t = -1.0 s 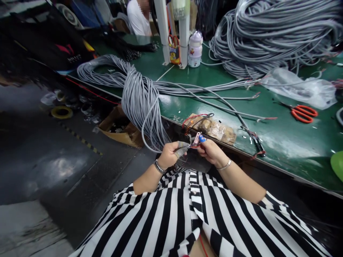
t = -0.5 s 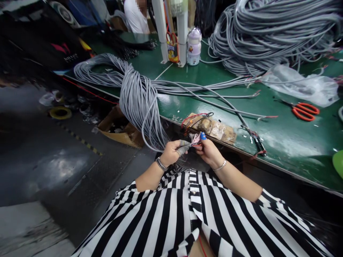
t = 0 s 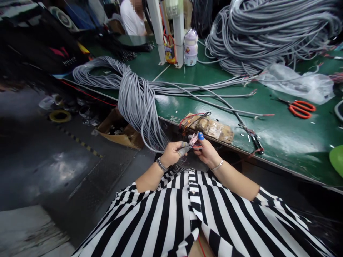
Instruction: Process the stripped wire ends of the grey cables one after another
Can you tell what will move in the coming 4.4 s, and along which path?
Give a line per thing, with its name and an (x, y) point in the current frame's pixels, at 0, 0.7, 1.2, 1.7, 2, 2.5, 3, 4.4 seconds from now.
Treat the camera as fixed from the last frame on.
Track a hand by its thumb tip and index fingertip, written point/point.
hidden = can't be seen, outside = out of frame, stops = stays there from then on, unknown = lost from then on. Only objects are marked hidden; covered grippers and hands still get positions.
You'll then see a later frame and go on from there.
grey cable with stripped end: (185, 147) (133, 135) (131, 134) (130, 133) (132, 130) (136, 128) (141, 144) hidden
grey cable with stripped end: (228, 109) (228, 109) (228, 109) (228, 109) (228, 109) (228, 109) (228, 109) (225, 79)
left hand: (190, 149)/(189, 150) (181, 162)/(183, 158) (180, 161)/(182, 160) (181, 156)/(184, 150) (186, 150)/(188, 145) (187, 151)/(189, 147) (176, 157)/(178, 157) (200, 99)/(199, 98)
right hand: (200, 132)/(196, 142) (192, 151)/(194, 161) (184, 162)/(190, 162) (202, 132)/(199, 144) (199, 133)/(196, 142) (202, 134)/(196, 143) (199, 139)/(194, 147) (226, 132)/(222, 129)

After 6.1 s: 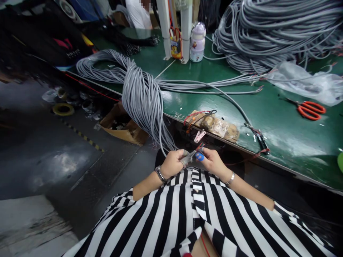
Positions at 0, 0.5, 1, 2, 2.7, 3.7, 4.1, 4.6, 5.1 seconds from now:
grey cable with stripped end: (161, 143) (154, 146) (154, 144) (161, 139) (188, 143) (186, 156) (184, 154) (179, 158) (179, 158)
grey cable with stripped end: (226, 95) (226, 95) (226, 95) (226, 95) (226, 95) (226, 95) (226, 95) (226, 95) (238, 100)
left hand: (189, 159)/(189, 160) (184, 156)/(188, 153) (182, 152)/(183, 150) (185, 161)/(186, 160) (190, 144)/(190, 143) (187, 156)/(187, 157) (184, 155)/(184, 154) (188, 118)/(188, 119) (220, 100)/(226, 96)
right hand: (195, 154)/(198, 159) (194, 158)/(196, 157) (209, 155)/(208, 152) (203, 147)/(205, 150) (205, 129)/(200, 139) (209, 132)/(200, 144) (209, 134)/(202, 146) (227, 132)/(224, 134) (235, 129)/(229, 128)

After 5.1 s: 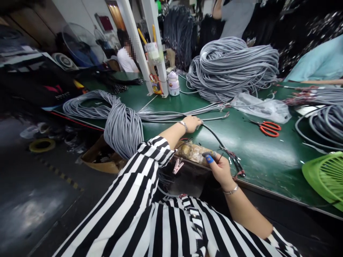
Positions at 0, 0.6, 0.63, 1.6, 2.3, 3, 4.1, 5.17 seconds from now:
grey cable with stripped end: (208, 128) (206, 169) (198, 185) (134, 188) (129, 183) (138, 179) (139, 171) (143, 170)
left hand: (195, 128)/(201, 123) (197, 136)/(194, 132) (200, 146)/(199, 142) (167, 203)/(170, 200) (163, 195)/(164, 195) (159, 198)/(162, 199) (164, 182)/(169, 178) (170, 182)/(173, 180)
right hand: (207, 157)/(203, 156) (207, 157)/(204, 155) (207, 157)/(205, 155) (174, 189)/(177, 189) (171, 192)/(176, 193) (183, 188)/(180, 185) (181, 164)/(179, 172) (184, 160)/(180, 170)

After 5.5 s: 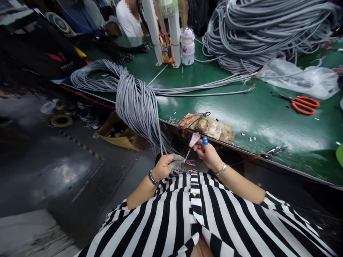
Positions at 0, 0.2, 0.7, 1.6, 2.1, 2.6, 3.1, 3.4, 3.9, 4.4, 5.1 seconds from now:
grey cable with stripped end: (161, 145) (159, 147) (173, 158) hidden hidden hidden hidden hidden hidden hidden hidden
grey cable with stripped end: (230, 94) (230, 94) (230, 94) (166, 142) (156, 148) (157, 145) (157, 145) (156, 145) (161, 147) stops
thin black stick: hidden hidden (241, 131) (255, 137) hidden hidden hidden hidden hidden hidden hidden
left hand: (181, 163)/(184, 162) (179, 164)/(182, 163) (186, 109)/(188, 105) (198, 177)/(187, 174) (179, 162)/(171, 169) (183, 159)/(184, 156) (183, 163)/(184, 160) (187, 164)/(184, 164) (181, 167)/(182, 168) (181, 173)/(181, 171) (182, 169)/(183, 171)
right hand: (204, 137)/(196, 150) (204, 140)/(201, 152) (226, 129)/(220, 129) (233, 133)/(228, 134) (192, 162)/(191, 159) (198, 163)/(199, 165) (191, 163)/(192, 163) (191, 161)/(191, 162) (205, 154)/(204, 154) (190, 172)/(185, 170) (198, 163)/(197, 170)

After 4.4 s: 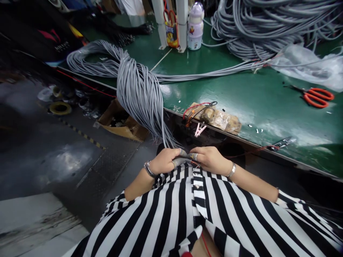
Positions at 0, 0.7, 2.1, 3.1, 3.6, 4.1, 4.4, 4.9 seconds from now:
grey cable with stripped end: (163, 138) (165, 138) (167, 140) (166, 130) (167, 132) (167, 133) stops
left hand: (185, 162)/(184, 160) (186, 158)/(186, 160) (182, 160)/(179, 165) (191, 140)/(190, 143) (194, 141)/(191, 146) (195, 143)/(191, 148) (195, 144)/(191, 149) (188, 151)/(186, 155)
right hand: (194, 161)/(189, 160) (202, 153)/(201, 159) (192, 158)/(186, 153) (206, 121)/(201, 133) (205, 122)/(199, 132) (206, 122)/(198, 131) (208, 122)/(199, 132) (209, 122)/(201, 134)

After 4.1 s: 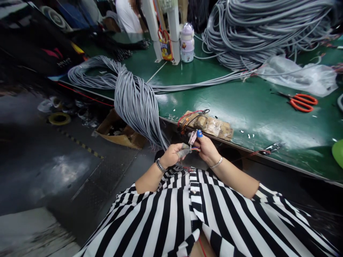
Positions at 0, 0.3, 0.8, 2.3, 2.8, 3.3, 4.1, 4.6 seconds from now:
grey cable with stripped end: (162, 141) (162, 141) (161, 143) (161, 145) (160, 145) (157, 146) (159, 139) (162, 140)
left hand: (190, 150)/(186, 155) (189, 151)/(186, 156) (183, 159)/(181, 162) (182, 161)/(181, 165) (186, 165)/(187, 165) (181, 164)/(183, 164) (184, 150)/(185, 150) (189, 149)/(188, 151)
right hand: (198, 130)/(192, 139) (201, 130)/(194, 139) (202, 130)/(195, 141) (197, 140)/(194, 147) (190, 156)/(194, 160) (193, 149)/(197, 155) (200, 132)/(198, 142) (196, 132)/(195, 140)

